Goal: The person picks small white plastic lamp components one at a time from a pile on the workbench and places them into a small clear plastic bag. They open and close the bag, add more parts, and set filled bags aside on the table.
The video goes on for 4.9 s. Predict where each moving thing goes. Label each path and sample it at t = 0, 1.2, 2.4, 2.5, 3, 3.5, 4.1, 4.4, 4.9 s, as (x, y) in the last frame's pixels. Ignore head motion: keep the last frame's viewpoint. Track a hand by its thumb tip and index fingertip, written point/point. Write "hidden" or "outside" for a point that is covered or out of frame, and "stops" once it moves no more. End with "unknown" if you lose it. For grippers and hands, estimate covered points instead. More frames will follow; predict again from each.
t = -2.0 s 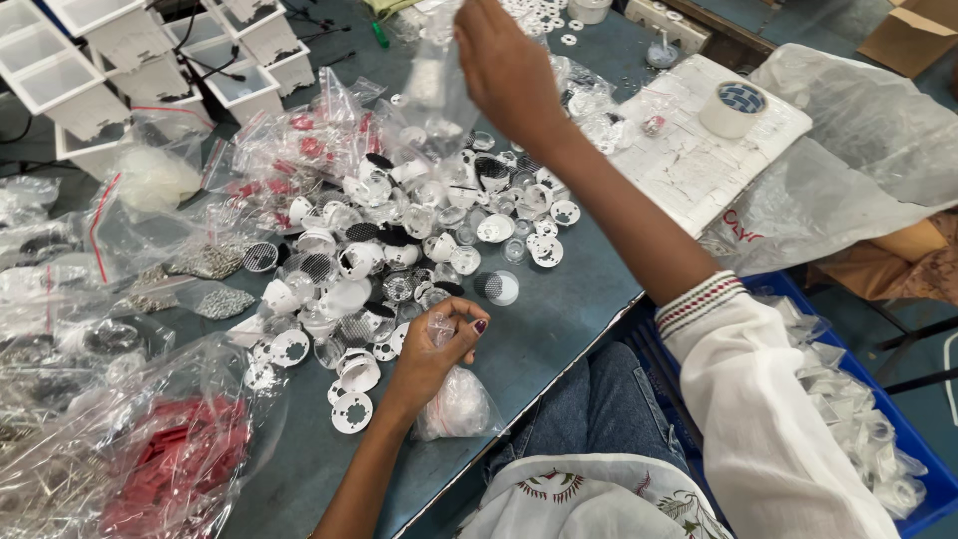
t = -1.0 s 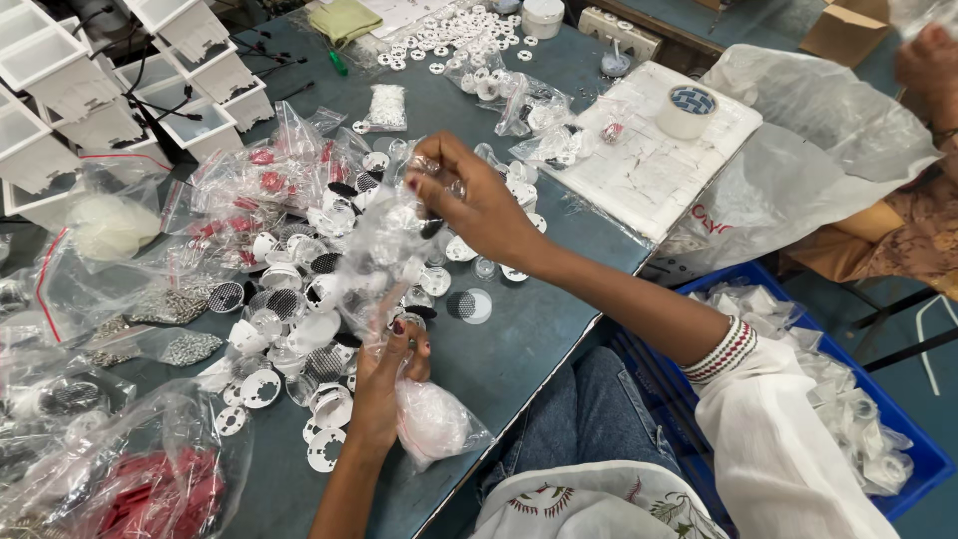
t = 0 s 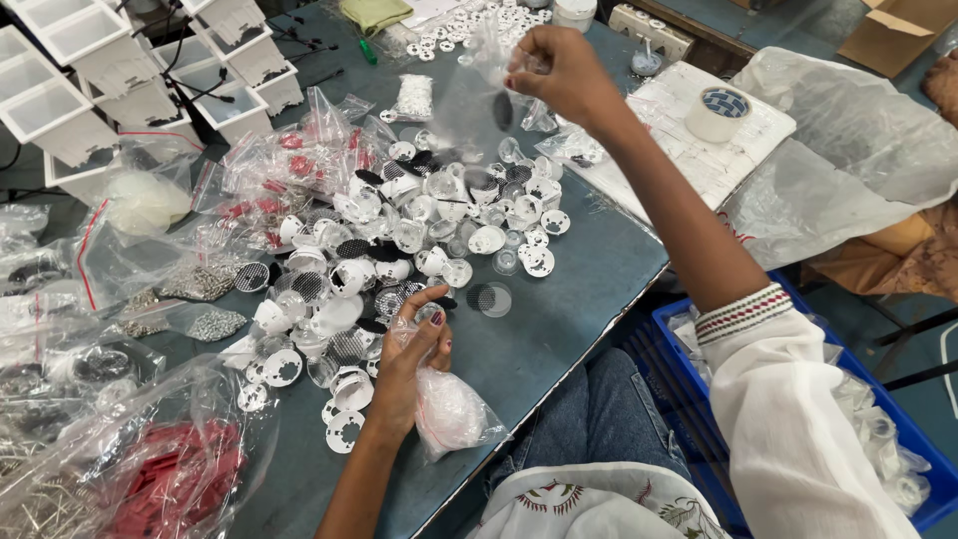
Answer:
small clear zip bag of lamp parts: (476, 102) (508, 133) (499, 140) (499, 131) (512, 138) (485, 197) (435, 328) (434, 326) hidden
left hand: (438, 321)/(445, 294) (450, 331)/(461, 310) (459, 335)/(469, 320) (460, 335)/(470, 320) (460, 333)/(472, 320) (419, 308)/(432, 281) (403, 313)/(431, 304) (439, 319)/(443, 309) (421, 338)/(432, 313)
right hand: (510, 82)/(517, 72) (516, 138)/(513, 141) (524, 161)/(530, 151) (519, 157)/(525, 146) (511, 171)/(515, 145) (471, 216)/(471, 201) (448, 348)/(429, 300) (440, 349)/(420, 278) (576, 158)/(579, 138)

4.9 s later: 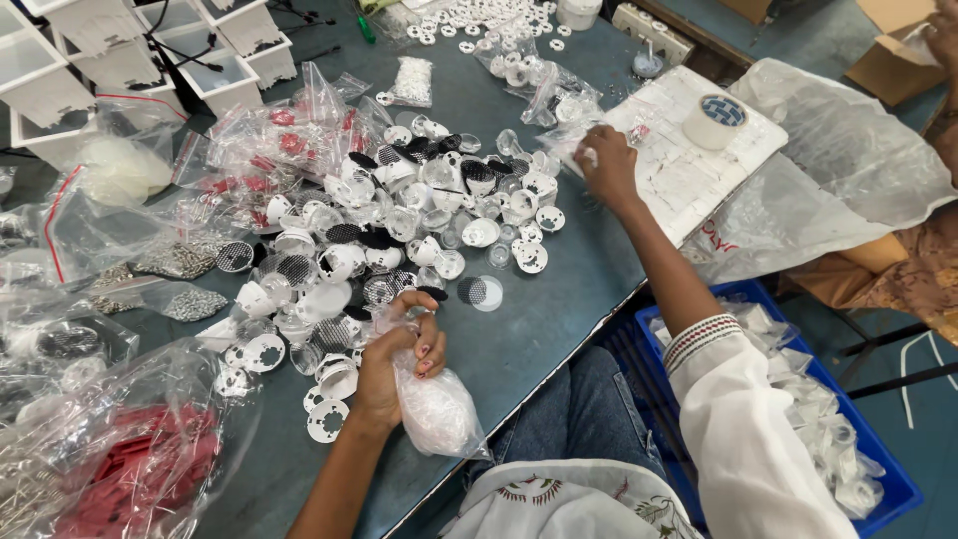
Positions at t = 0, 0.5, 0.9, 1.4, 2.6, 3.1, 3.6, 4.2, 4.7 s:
bundle of crumpled clear plastic bags: (437, 409) (451, 417) (462, 432) (465, 420) (453, 418) (457, 419) (465, 412) (462, 422) (433, 358)
small clear zip bag of lamp parts: (570, 142) (648, 214) (545, 349) (510, 329) (469, 342) (476, 344) (469, 332) (460, 340) (494, 324)
left hand: (418, 333)/(430, 308) (452, 323)/(468, 300) (498, 350)/(498, 350) (480, 339)/(473, 339) (461, 336)/(454, 345) (467, 336)/(450, 318) (454, 327)/(445, 316) (451, 337)/(446, 305) (455, 349)/(437, 318)
right hand: (578, 158)/(583, 138) (663, 143)/(661, 155) (520, 310)/(510, 314) (509, 307)/(523, 290) (475, 329)/(477, 345) (477, 322)/(473, 340) (475, 320)/(473, 332) (472, 326)/(471, 343) (527, 338)/(543, 338)

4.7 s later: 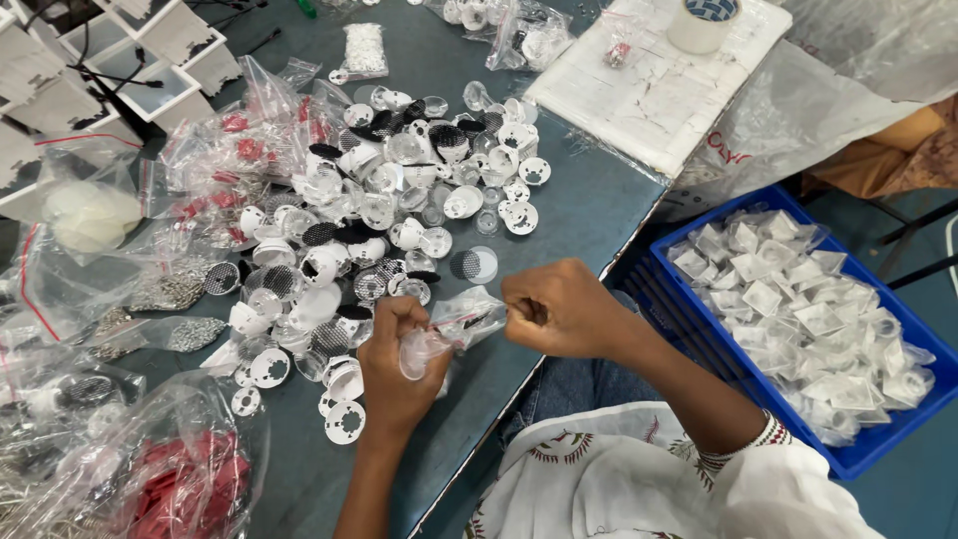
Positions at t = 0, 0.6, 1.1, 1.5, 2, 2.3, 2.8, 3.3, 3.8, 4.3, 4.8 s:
bundle of crumpled clear plastic bags: (422, 356) (466, 401) (460, 408) (448, 422) (471, 384) (465, 359) (436, 385) (434, 403) (435, 406) (435, 407) (447, 409)
small clear zip bag of lamp parts: (469, 317) (486, 328) (495, 336) (465, 339) (482, 303) (535, 183) (467, 114) (460, 109) (437, 103) (436, 88) (467, 75)
left hand: (445, 341)/(418, 316) (468, 335)/(446, 297) (465, 358)/(453, 311) (433, 351)/(424, 317) (426, 308)/(425, 274) (436, 280)/(440, 246) (421, 301)/(425, 271) (423, 316)/(426, 286) (422, 316)/(427, 287) (425, 317)/(433, 293) (438, 319)/(443, 297)
right hand: (517, 317)/(534, 314) (491, 333)/(508, 302) (533, 337)/(505, 297) (489, 337)/(463, 318) (513, 271)/(482, 286) (582, 158)/(552, 162) (479, 74)/(483, 99) (460, 65)/(464, 78) (435, 33)/(443, 43) (445, 9)/(448, 19) outside/(495, 18)

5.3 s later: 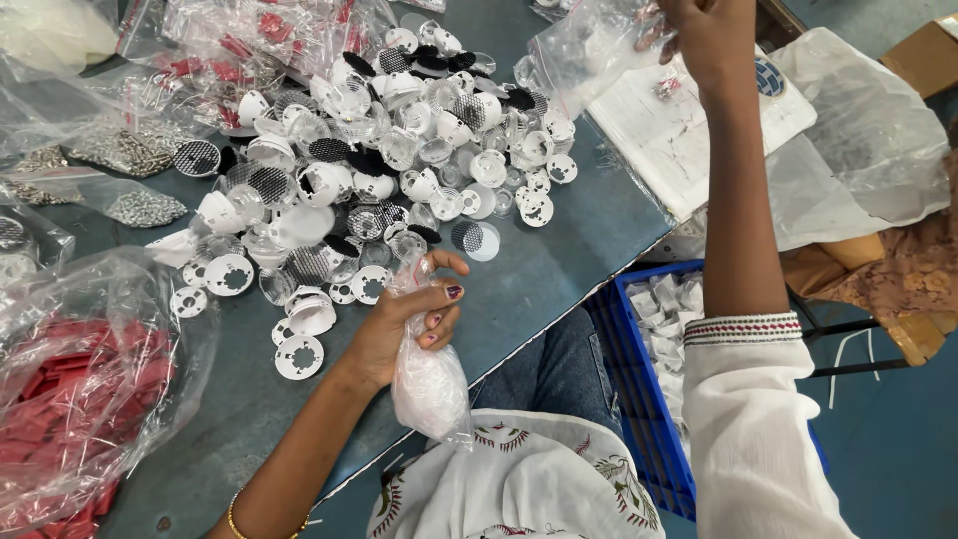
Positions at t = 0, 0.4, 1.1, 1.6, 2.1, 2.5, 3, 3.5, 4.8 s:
bundle of crumpled clear plastic bags: (430, 385) (437, 377) (446, 363) (443, 371) (407, 376) (410, 413) (400, 417) (445, 397) (414, 414)
small clear zip bag of lamp parts: (588, 52) (512, 156) (431, 282) hidden hidden hidden hidden hidden hidden
small clear zip bag of lamp parts: (601, 35) (601, 35) (601, 35) (601, 35) (601, 35) (601, 35) (601, 35) (609, 45) (519, 311)
tiny clear packet with red and metal parts: (668, 87) (668, 87) (668, 87) (608, 78) (531, 65) (451, 53) outside hidden hidden
left hand: (453, 297)/(463, 274) (433, 260)/(459, 232) (434, 259)/(445, 260) (467, 301)/(461, 292) (455, 310)/(463, 301) (464, 347)/(477, 339) (442, 334)/(449, 317) (498, 309)/(474, 325) (476, 327)/(481, 323)
right hand: outside (562, 103)/(552, 104) (549, 153)/(535, 139) (651, 46)/(704, 17) (642, 110)/(651, 107) (449, 54)/(443, 53) outside (594, 55)/(639, 27) (565, 320)/(529, 345)

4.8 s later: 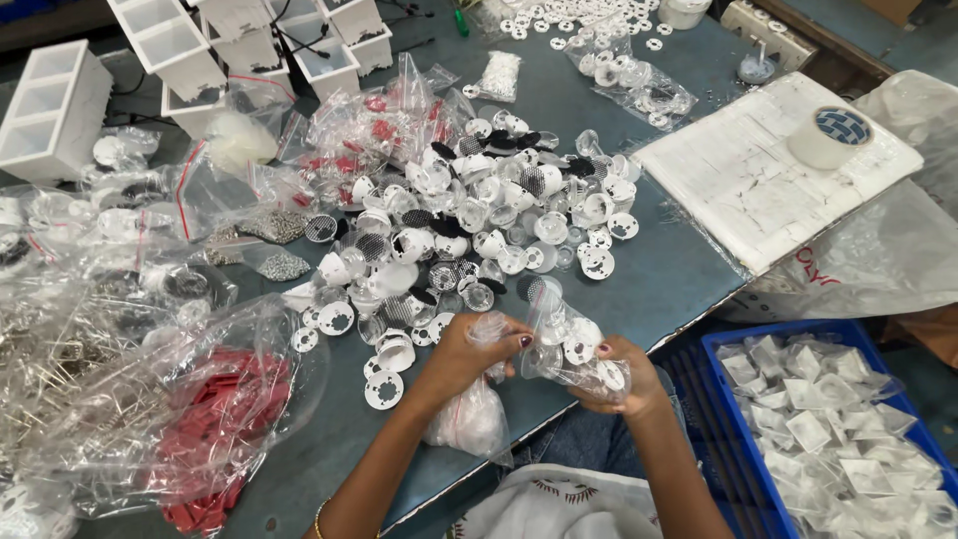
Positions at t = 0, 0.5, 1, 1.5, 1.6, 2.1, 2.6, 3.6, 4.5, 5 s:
bundle of crumpled clear plastic bags: (469, 416) (486, 440) (484, 431) (488, 433) (480, 434) (477, 440) (492, 446) (474, 424) (477, 420) (458, 426)
small clear zip bag of lamp parts: (572, 344) (537, 346) (539, 348) (535, 357) (532, 358) (523, 369) (526, 375) (529, 371) (508, 353) (492, 358)
left hand: (521, 345)/(526, 343) (527, 356)/(522, 355) (534, 359)/(538, 358) (530, 355)/(534, 363) (530, 361)/(533, 370) (527, 370)/(529, 380) (526, 364)/(523, 380) (479, 349)/(470, 364) (463, 343)/(457, 359) (438, 337)/(437, 352)
right hand: (604, 346)/(572, 367) (590, 326)/(588, 318) (549, 345)/(540, 357) (545, 353)/(535, 369) (546, 352)/(537, 368) (544, 361)/(535, 373) (545, 361)/(538, 380) (580, 370)/(585, 393) (556, 337)/(533, 337) (536, 334)/(500, 331)

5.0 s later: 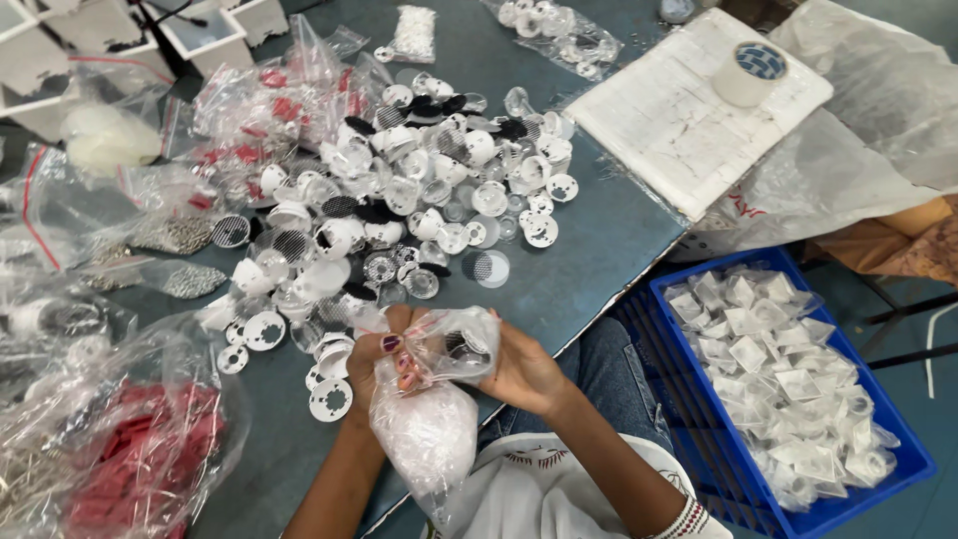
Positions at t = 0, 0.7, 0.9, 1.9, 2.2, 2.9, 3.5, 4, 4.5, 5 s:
bundle of crumpled clear plastic bags: (425, 431) (434, 404) (438, 403) (429, 426) (427, 430) (423, 439) (425, 440) (427, 442) (428, 436) (431, 426)
small clear zip bag of lamp parts: (454, 344) (533, 228) (511, 203) (476, 144) (475, 110) (456, 95) (465, 95) (456, 84) (479, 81) (482, 62)
left hand: (389, 340)/(390, 355) (388, 307)/(392, 326) (393, 307)/(398, 327) (391, 324)/(396, 341) (389, 325)/(395, 346) (383, 335)/(391, 353) (388, 337)/(394, 357) (391, 338)/(396, 358) (394, 333)/(399, 352) (403, 321)/(405, 338)
right hand: (495, 315)/(457, 316) (577, 225)/(549, 222) (554, 189)/(533, 193) (526, 134)/(516, 135) (518, 97)/(510, 100) (473, 64)/(471, 93) (472, 46)/(489, 60) (456, 33)/(475, 36) (472, 25)/(488, 9) (553, 19)/(548, 13)

